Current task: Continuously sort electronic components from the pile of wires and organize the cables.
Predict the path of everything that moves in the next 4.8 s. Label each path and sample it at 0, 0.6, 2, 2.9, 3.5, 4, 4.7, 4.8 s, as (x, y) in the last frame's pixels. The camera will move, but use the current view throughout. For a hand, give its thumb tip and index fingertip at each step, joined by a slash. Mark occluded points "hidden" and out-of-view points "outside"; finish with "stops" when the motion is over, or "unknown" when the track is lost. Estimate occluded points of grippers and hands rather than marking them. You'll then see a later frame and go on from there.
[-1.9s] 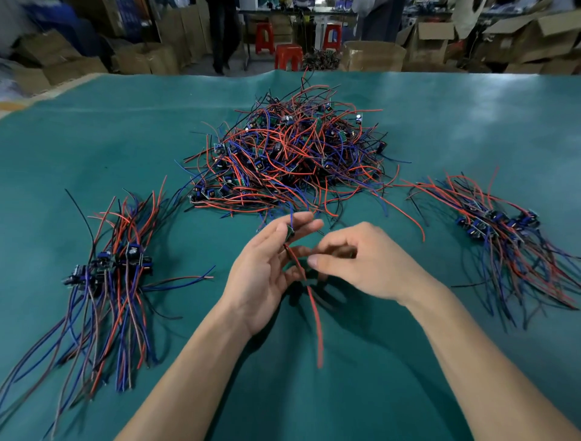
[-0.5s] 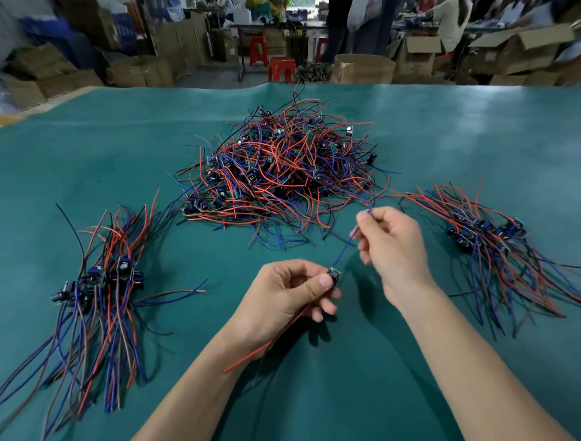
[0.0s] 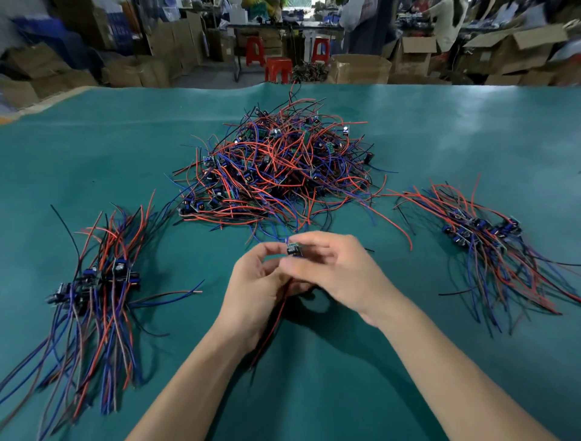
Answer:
small circuit module with colored wires: (293, 248) (395, 209) hidden hidden hidden hidden hidden hidden
small circuit module with colored wires: hidden hidden (294, 247) (363, 211) (304, 252) (324, 270) stops
left hand: (298, 264)/(297, 253) (316, 289)/(330, 297) (282, 242)/(297, 245) (292, 255)/(257, 215) (304, 256)/(312, 264) (319, 270)/(327, 284) stops
right hand: (284, 258)/(287, 251) (388, 206)/(391, 202) (324, 250)/(322, 265) (363, 209)/(354, 201) (300, 244)/(298, 247) (345, 216)/(348, 225) (378, 225)/(375, 227) (352, 239)/(363, 239)

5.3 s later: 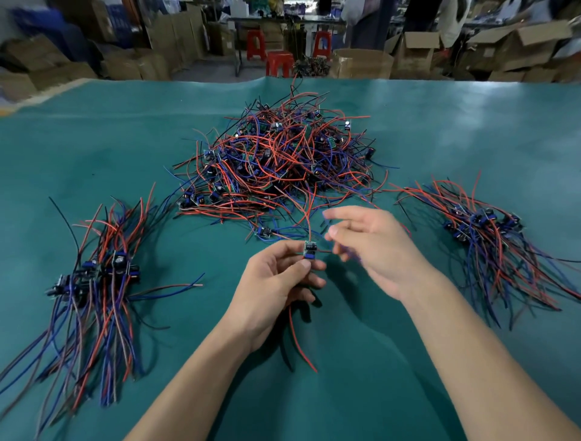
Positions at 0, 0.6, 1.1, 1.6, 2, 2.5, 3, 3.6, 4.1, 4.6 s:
small circuit module with colored wires: (310, 250) (307, 247) (481, 166) (465, 201) hidden hidden hidden hidden hidden hidden
small circuit module with colored wires: (264, 233) (264, 233) (264, 233) (264, 233) (264, 233) (256, 226) (298, 235) (301, 255) (319, 270) (328, 278)
left hand: (306, 263)/(309, 252) (304, 256)/(312, 259) (325, 279)/(334, 290) (312, 271)/(323, 275) (302, 267)/(313, 268) (252, 250)/(240, 243) (297, 244)/(309, 251) (299, 245)/(314, 260) (322, 263)/(322, 286) (334, 278)/(325, 302)
right hand: (330, 233)/(322, 220) (305, 230)/(305, 237) (475, 154)/(477, 163) (438, 212)/(447, 203) (412, 226)/(416, 229) (257, 232)/(258, 226) (299, 248)/(295, 233) (298, 242)/(298, 245) (337, 210)/(341, 215) (400, 198)/(397, 207)

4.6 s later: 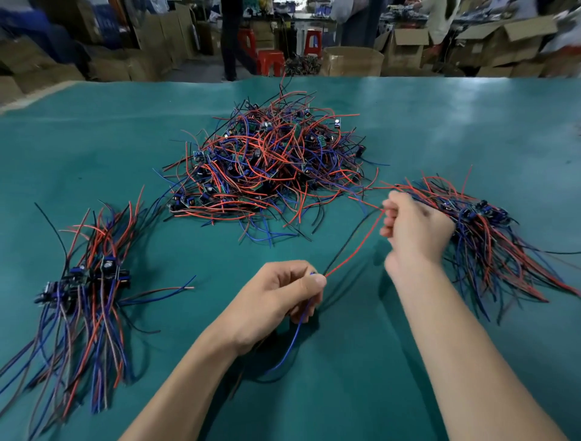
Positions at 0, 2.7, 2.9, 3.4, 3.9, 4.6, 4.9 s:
small circuit module with colored wires: hidden (212, 185) (265, 146) (301, 240) (297, 246) (318, 251) (328, 257)
left hand: (324, 277)/(315, 301) (297, 278)/(305, 271) (296, 270)/(304, 262) (298, 244)/(310, 242) (300, 251)/(298, 250) (312, 268)/(314, 267) (315, 276)/(319, 277)
right hand: (389, 195)/(387, 204) (219, 184)/(225, 180) (264, 144)/(274, 148) (299, 236)/(300, 238) (300, 246)/(287, 244) (317, 224)/(317, 231) (353, 211)/(353, 213)

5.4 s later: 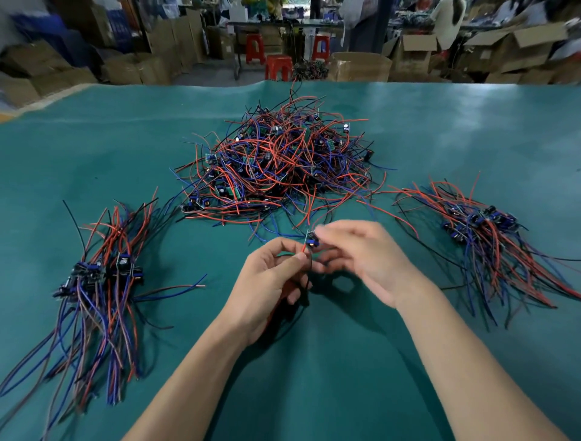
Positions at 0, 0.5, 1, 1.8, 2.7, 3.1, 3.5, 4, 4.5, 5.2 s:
small circuit module with colored wires: (311, 240) (318, 230) (495, 164) hidden hidden hidden hidden hidden hidden hidden
small circuit module with colored wires: hidden hidden hidden (226, 201) (278, 260) (291, 268) (300, 243) (303, 246) (316, 262) (332, 277)
left hand: (306, 257)/(306, 257) (315, 260)/(324, 277) (324, 278)/(332, 287) (290, 259)/(290, 258) (269, 233)/(287, 240) (294, 241)/(295, 247) (294, 245)/(296, 245) (302, 258)/(304, 246) (324, 271)/(316, 270) (332, 284)/(331, 280)
right hand: (317, 230)/(315, 239) (313, 235)/(319, 237) (492, 149)/(505, 163) (236, 207)/(229, 203) (307, 282)/(311, 284) (297, 266)/(305, 267) (297, 257)/(302, 239) (308, 239)/(314, 235) (319, 230)/(324, 233) (399, 202)/(384, 216)

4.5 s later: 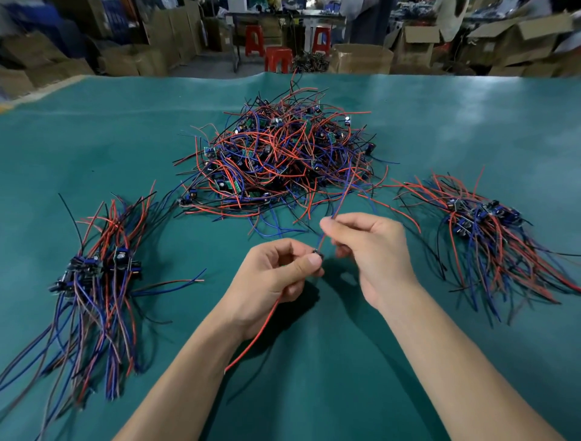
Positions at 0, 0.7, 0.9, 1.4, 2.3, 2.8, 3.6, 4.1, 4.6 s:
small circuit module with colored wires: (317, 256) (333, 270) (305, 244) (344, 213) hidden hidden hidden hidden hidden
small circuit module with colored wires: hidden hidden hidden hidden hidden (269, 200) (390, 188) (302, 236) (301, 237)
left hand: (325, 264)/(317, 263) (333, 278)/(332, 274) (303, 254)/(306, 241) (318, 261)/(321, 272) (277, 251)/(267, 242) (279, 252)/(270, 241) (288, 252)/(292, 246) (309, 254)/(299, 231) (304, 245)/(310, 247)
right hand: (320, 224)/(325, 227) (401, 195)/(386, 209) (338, 202)/(322, 225) (338, 214)/(336, 215) (273, 200)/(260, 201) (268, 200)/(272, 188) (393, 189)/(394, 181) (304, 241)/(317, 219) (307, 229)/(297, 230)

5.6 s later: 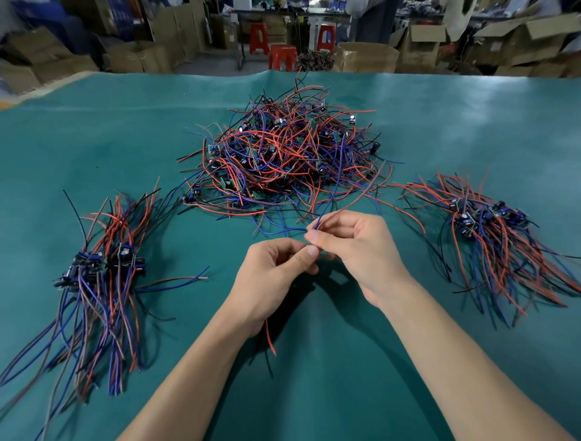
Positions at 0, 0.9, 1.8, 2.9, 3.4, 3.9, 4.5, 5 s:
small circuit module with colored wires: (313, 244) (308, 244) (324, 228) (58, 278) stops
small circuit module with colored wires: hidden hidden hidden hidden (192, 199) (245, 147) (302, 236) (303, 235)
left hand: (316, 245)/(320, 260) (301, 255)/(313, 247) (318, 253)/(321, 272) unknown
right hand: (308, 235)/(313, 234) (391, 198)/(377, 210) (304, 228)/(327, 248) (78, 212)/(115, 214) (195, 203)/(198, 195) (239, 157)/(249, 145) (300, 233)/(310, 230) (329, 234)/(316, 224)

